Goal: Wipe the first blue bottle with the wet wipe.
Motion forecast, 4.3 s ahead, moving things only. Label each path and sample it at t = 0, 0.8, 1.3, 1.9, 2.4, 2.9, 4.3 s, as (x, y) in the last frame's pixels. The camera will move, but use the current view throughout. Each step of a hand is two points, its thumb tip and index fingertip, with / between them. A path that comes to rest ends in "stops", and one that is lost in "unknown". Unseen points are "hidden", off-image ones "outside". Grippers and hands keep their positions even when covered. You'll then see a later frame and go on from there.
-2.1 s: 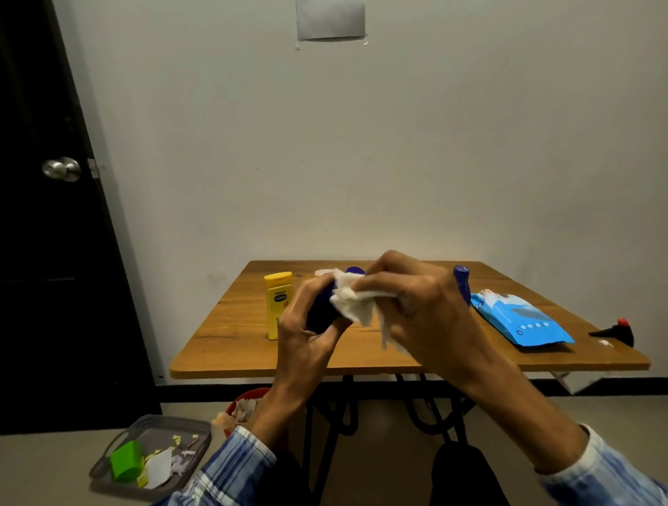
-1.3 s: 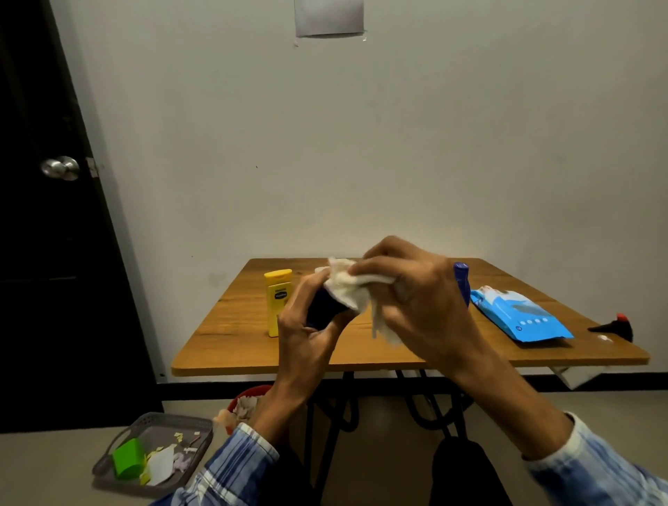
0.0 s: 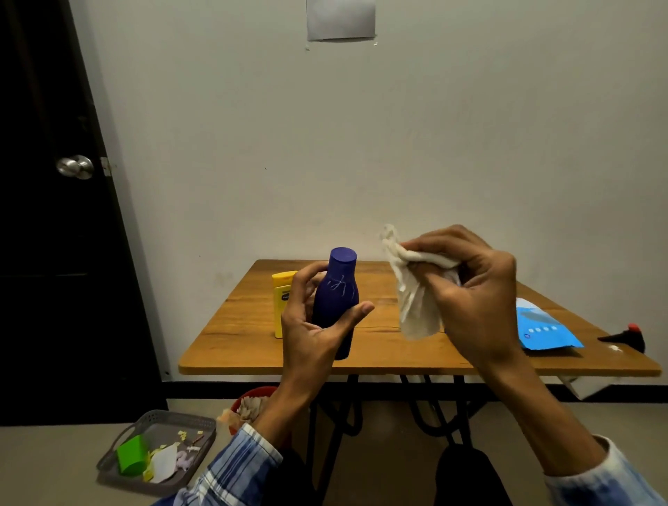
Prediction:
blue plastic bottle: (336, 300) (358, 306) (348, 318) (359, 292) (350, 294) (341, 275) (329, 281)
white wet wipe: (415, 284) (372, 269) (339, 282) (372, 251) (364, 263) (323, 318) (335, 317)
left hand: (368, 306)/(329, 263) (379, 320)/(356, 261) (376, 329)/(359, 283) (374, 316)/(356, 271) (331, 284)/(360, 278) (302, 273)/(339, 272) (312, 280)/(331, 277)
right hand: (411, 262)/(404, 243) (385, 268)/(379, 255) (348, 302)/(344, 279) (382, 261)/(375, 239) (378, 271)/(370, 249) (331, 334)/(324, 313) (348, 321)/(333, 309)

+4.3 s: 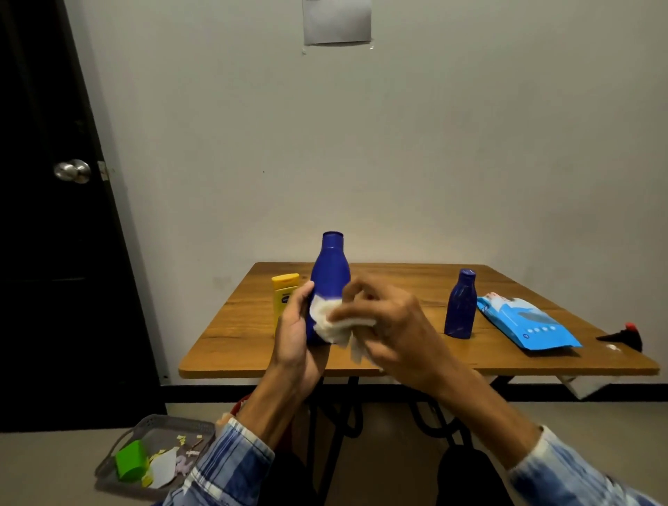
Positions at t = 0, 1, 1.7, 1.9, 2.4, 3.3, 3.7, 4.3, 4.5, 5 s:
blue plastic bottle: (330, 284) (326, 290) (326, 294) (324, 288) (320, 289) (349, 292) (341, 279) (365, 282) (390, 291) (415, 293)
white wet wipe: (336, 319) (341, 330) (325, 346) (330, 316) (338, 309) (362, 290) (358, 308) (409, 318) (443, 314) (494, 302)
left hand: (313, 283)/(332, 280) (314, 280)/(326, 268) (314, 283)/(345, 286) (316, 284)/(341, 283) (315, 280)/(342, 284) (344, 289)/(345, 263) (338, 286)/(327, 259) (360, 289)/(347, 262) (385, 301)/(375, 272) (405, 303)/(402, 278)
right hand: (349, 324)/(334, 311) (354, 332)/(339, 318) (336, 361)/(322, 341) (349, 327)/(338, 310) (345, 319)/(341, 305) (371, 291)/(358, 277) (366, 318)/(360, 298) (412, 325)/(409, 315) (445, 320)/(444, 305) (500, 303)/(497, 289)

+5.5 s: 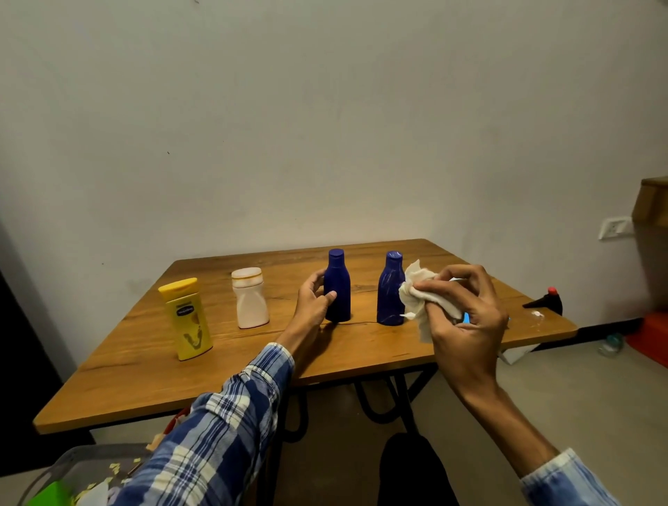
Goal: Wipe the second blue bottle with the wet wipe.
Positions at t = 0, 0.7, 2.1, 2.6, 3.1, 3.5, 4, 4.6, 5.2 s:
blue plastic bottle: (337, 287) (317, 292) stops
glossy blue bottle with back label: (391, 290) (391, 290) (264, 349) (217, 382) (222, 353) (201, 349) (214, 330) (204, 311) (157, 294)
white wet wipe: (422, 295) (450, 287) (319, 293) (214, 317) (262, 281) (244, 302) (218, 371) (204, 322) (146, 363)
left hand: (332, 296)/(330, 266) (385, 299)/(378, 269) (262, 317)/(305, 311) (233, 326)/(269, 322) (217, 320)/(259, 296) (201, 321)/(253, 308) (202, 319)/(245, 319) (195, 305)/(242, 296) (147, 291)/(216, 279)
right hand: (427, 297)/(421, 281) (452, 280)/(453, 267) (326, 285)/(318, 261) (234, 344)/(230, 322) (273, 295)/(269, 265) (253, 314)/(245, 280) (244, 376)/(225, 356) (214, 346)/(209, 317) (146, 377)/(156, 332)

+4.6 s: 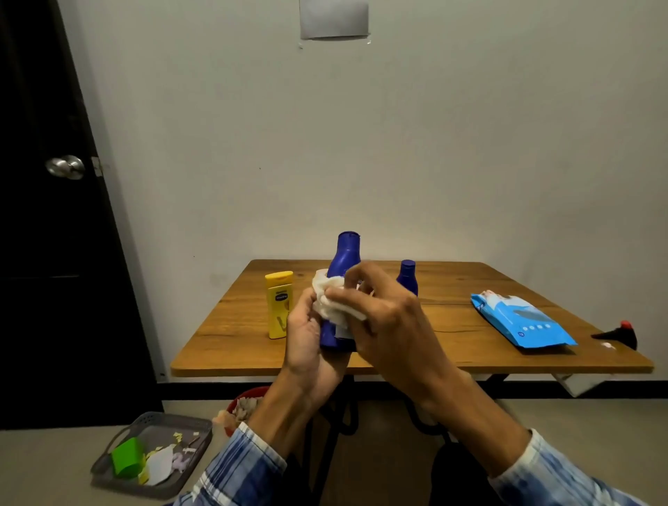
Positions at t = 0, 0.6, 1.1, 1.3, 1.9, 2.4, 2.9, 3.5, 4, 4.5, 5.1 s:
glossy blue bottle with back label: (340, 286) (316, 268) (298, 271) (299, 277) (323, 276) (332, 284) (316, 278) (327, 276) (330, 285) (326, 287) (331, 279)
white wet wipe: (331, 296) (305, 315) (306, 317) (322, 312) (330, 263) (329, 246) (336, 242) (406, 233) (363, 257) (354, 258) (416, 235)
left hand: (323, 284)/(352, 283) (296, 268)/(334, 268) (278, 268)/(317, 258) (281, 272)/(314, 260) (306, 267)/(313, 244) (341, 292)/(327, 244) (329, 291)/(319, 243) (334, 297)/(328, 242) (337, 301)/(333, 249) (339, 297)/(331, 252) (335, 297)/(332, 241)
right hand: (338, 314)/(333, 294) (309, 323)/(309, 296) (303, 332)/(306, 310) (323, 323)/(324, 305) (338, 266)/(333, 249) (345, 254)/(333, 237) (350, 244)/(334, 231) (406, 215)/(393, 198) (368, 258)/(357, 243) (364, 252)/(350, 240) (418, 213)/(409, 195)

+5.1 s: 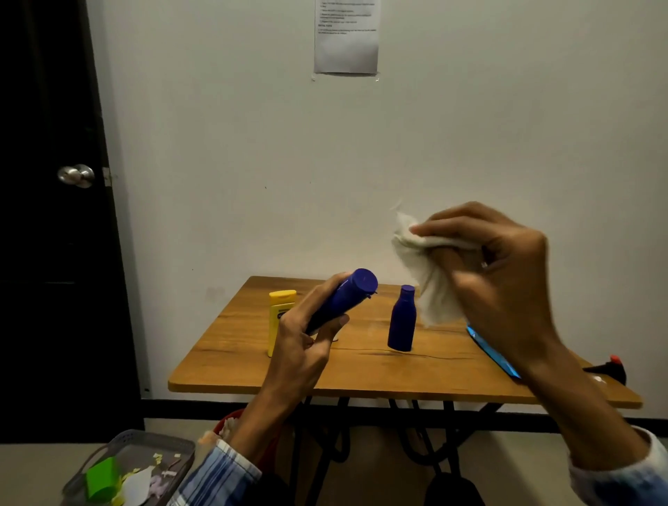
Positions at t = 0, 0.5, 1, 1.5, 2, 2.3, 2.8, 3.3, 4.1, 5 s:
glossy blue bottle with back label: (340, 300) (335, 293) (341, 312) (345, 324) (335, 329) (337, 335) (340, 312) (331, 307) (322, 293) (326, 299)
white wet wipe: (426, 264) (425, 298) (352, 314) (363, 285) (329, 307) (333, 304) (382, 282) (337, 303) (313, 344) (342, 299)
left hand: (343, 318)/(345, 265) (350, 314)/(325, 260) (361, 329)/(343, 273) (376, 331)/(344, 282) (370, 340)/(347, 296) (365, 338)/(357, 307) (331, 305)/(351, 281) (299, 288)/(339, 283) (309, 290)/(336, 298) (304, 286)/(332, 282)
right hand: (428, 244)/(421, 227) (425, 277)/(410, 265) (365, 328)/(357, 310) (369, 303)/(364, 283) (342, 326)/(334, 305) (338, 325)/(333, 301) (380, 279)/(377, 258) (351, 312)/(342, 298) (323, 362)/(312, 340) (352, 306)/(340, 290)

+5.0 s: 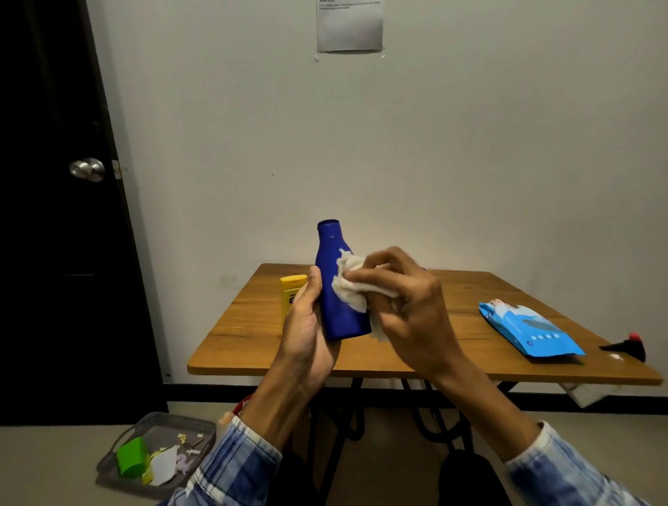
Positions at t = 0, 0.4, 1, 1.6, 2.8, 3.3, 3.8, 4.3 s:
glossy blue bottle with back label: (337, 282) (325, 278) (330, 280) (333, 271) (369, 301) (372, 290) (352, 294) (341, 280)
white wet wipe: (354, 281) (340, 317) (338, 326) (344, 312) (368, 257) (406, 263) (356, 280) (333, 344)
left hand: (315, 269)/(343, 264) (301, 263)/(344, 265) (309, 265)/(349, 268) (312, 266)/(350, 265) (380, 286)/(388, 261) (369, 286)/(376, 257) (313, 267)/(370, 268) (330, 271)/(350, 283)
right hand: (363, 287)/(351, 271) (346, 330)/(337, 310) (338, 338)/(335, 324) (349, 325)/(343, 305) (381, 269)/(375, 256) (412, 253)/(405, 234) (370, 288)/(361, 273) (341, 358)/(325, 343)

